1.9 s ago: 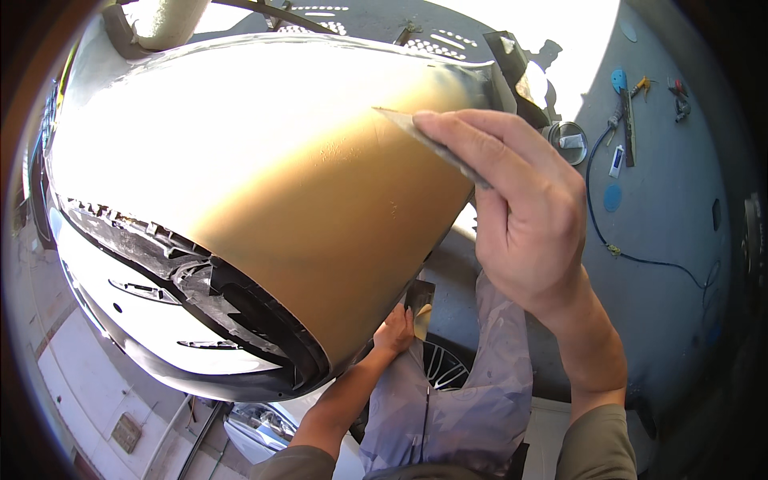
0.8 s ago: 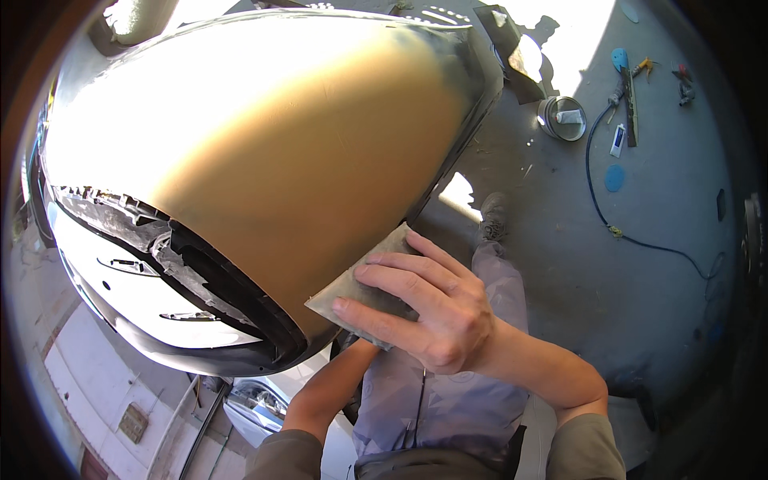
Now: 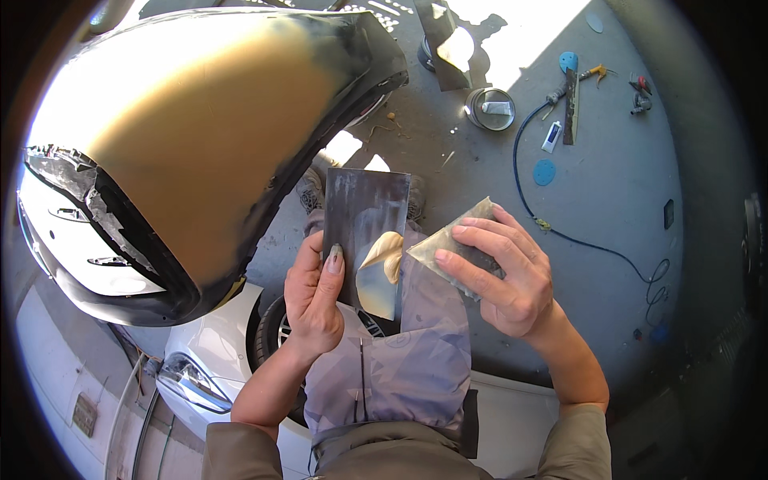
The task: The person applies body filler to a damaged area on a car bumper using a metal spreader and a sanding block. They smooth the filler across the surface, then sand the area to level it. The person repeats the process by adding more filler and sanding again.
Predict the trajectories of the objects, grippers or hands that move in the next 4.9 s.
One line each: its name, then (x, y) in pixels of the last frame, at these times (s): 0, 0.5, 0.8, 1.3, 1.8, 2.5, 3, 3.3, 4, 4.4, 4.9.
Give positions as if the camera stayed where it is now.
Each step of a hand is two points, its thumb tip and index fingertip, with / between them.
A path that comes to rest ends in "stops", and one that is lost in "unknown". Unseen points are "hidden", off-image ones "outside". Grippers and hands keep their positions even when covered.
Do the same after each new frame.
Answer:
flat grey filler spreader: (462, 247) (424, 189) (337, 169) (202, 153) (264, 54) (193, 149) (284, 64) (266, 116) (247, 200) (234, 169) (217, 120)
metal mixing plate with filler: (365, 238) (359, 238) (346, 282) (344, 282) (343, 281) (343, 283) (343, 283) (343, 282) (343, 283) (343, 283) (341, 296)
left hand: (331, 257)/(347, 231) (335, 244)/(339, 253) (335, 286)/(330, 290) stops
right hand: (460, 276)/(437, 257) (428, 207)/(392, 181) (253, 25)/(228, 17) (200, 179)/(176, 152) (283, 67)/(247, 43) (191, 171)/(170, 151) (304, 84)/(267, 60) (256, 24)/(239, 11) (247, 221)/(223, 212) (281, 32)/(242, 13) (222, 137)/(200, 117)

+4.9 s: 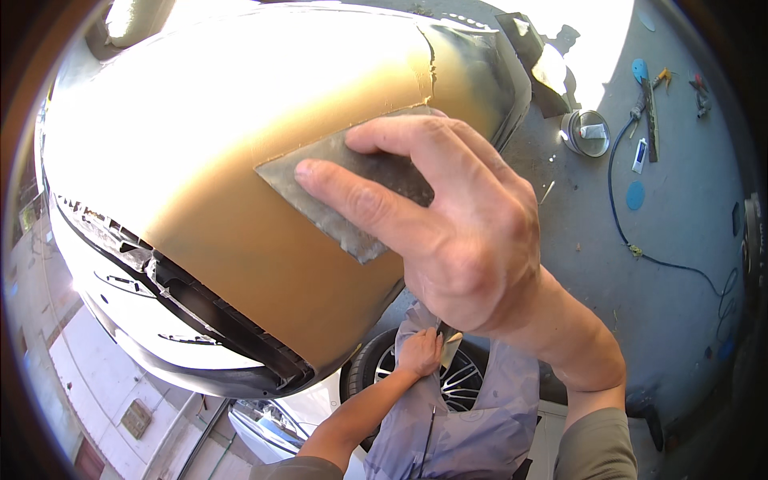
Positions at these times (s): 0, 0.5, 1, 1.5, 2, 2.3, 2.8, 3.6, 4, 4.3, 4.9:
flat grey filler spreader: (360, 178) (464, 193) (405, 51) (421, 247) (410, 195) (399, 150) (474, 187) (448, 186) (494, 258) (511, 372) (648, 169)
metal mixing plate with filler: (449, 343) (450, 332) (452, 333) (448, 341) (450, 332) (451, 334) (448, 333) (446, 333) (445, 329) (515, 285) (600, 222)
left hand: (440, 338)/(436, 336) (441, 337)/(433, 337) (439, 337)/(432, 339) (437, 339)/(430, 340) (439, 337)/(432, 338) (438, 338)/(432, 339) (437, 337)/(430, 338) (435, 337)/(427, 339) (436, 326)/(430, 328) (488, 299)/(501, 295) (576, 223)/(584, 216)
right hand: (370, 205)/(329, 171) (482, 205)/(446, 178) (437, 64)/(390, 35) (417, 264)/(398, 263) (438, 47)/(385, 18) (409, 175)/(372, 151) (485, 203)/(456, 184) (450, 211)/(427, 200) (490, 287)/(483, 267) (507, 392)/(492, 398) (644, 181)/(640, 145)

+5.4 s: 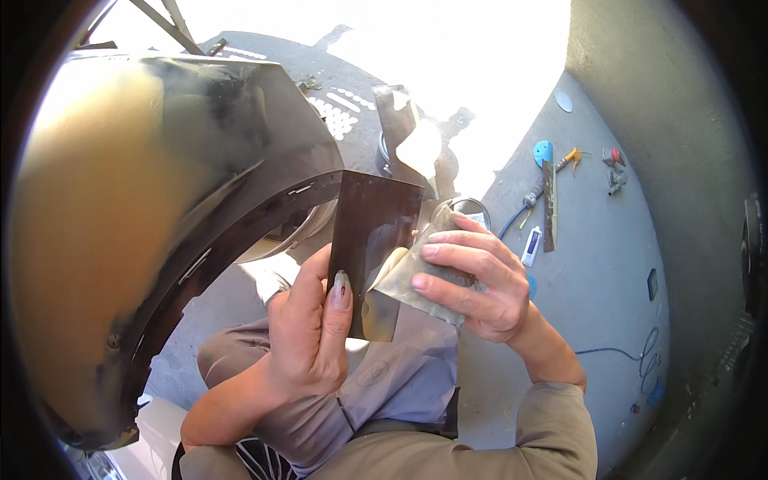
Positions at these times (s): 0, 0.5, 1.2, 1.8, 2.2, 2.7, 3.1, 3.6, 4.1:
flat grey filler spreader: (428, 268) (323, 123) (157, 185) (185, 56) (126, 156) (199, 205) (187, 100) (224, 125) (162, 193)
metal mixing plate with filler: (373, 254) (286, 310) (262, 372) (251, 376) (249, 393) stops
left hand: (341, 283)/(347, 235) (259, 334)/(260, 322) (218, 369)/(231, 368) (212, 371)/(224, 372) (217, 384)/(225, 382) (210, 387)/(218, 385) (209, 391)/(221, 385) (213, 395)/(219, 387) (213, 388)/(220, 388)
right hand: (442, 294)/(419, 284) (353, 140)/(312, 104) (185, 200)/(142, 168) (209, 59)/(185, 39) (158, 179)/(125, 141) (242, 210)/(179, 185) (212, 108)/(174, 88) (257, 154)/(202, 127) (197, 198)/(146, 177)

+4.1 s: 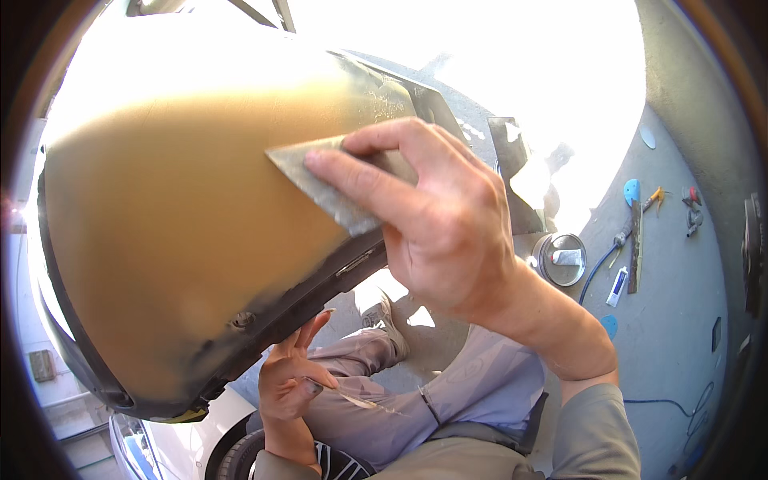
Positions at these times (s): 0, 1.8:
flat grey filler spreader: (343, 180) (410, 206)
metal mixing plate with filler: (356, 397) (390, 356)
left hand: (322, 383)/(326, 385) (372, 372)/(375, 329)
right hand: (380, 194)/(330, 160) (421, 214)/(385, 186)

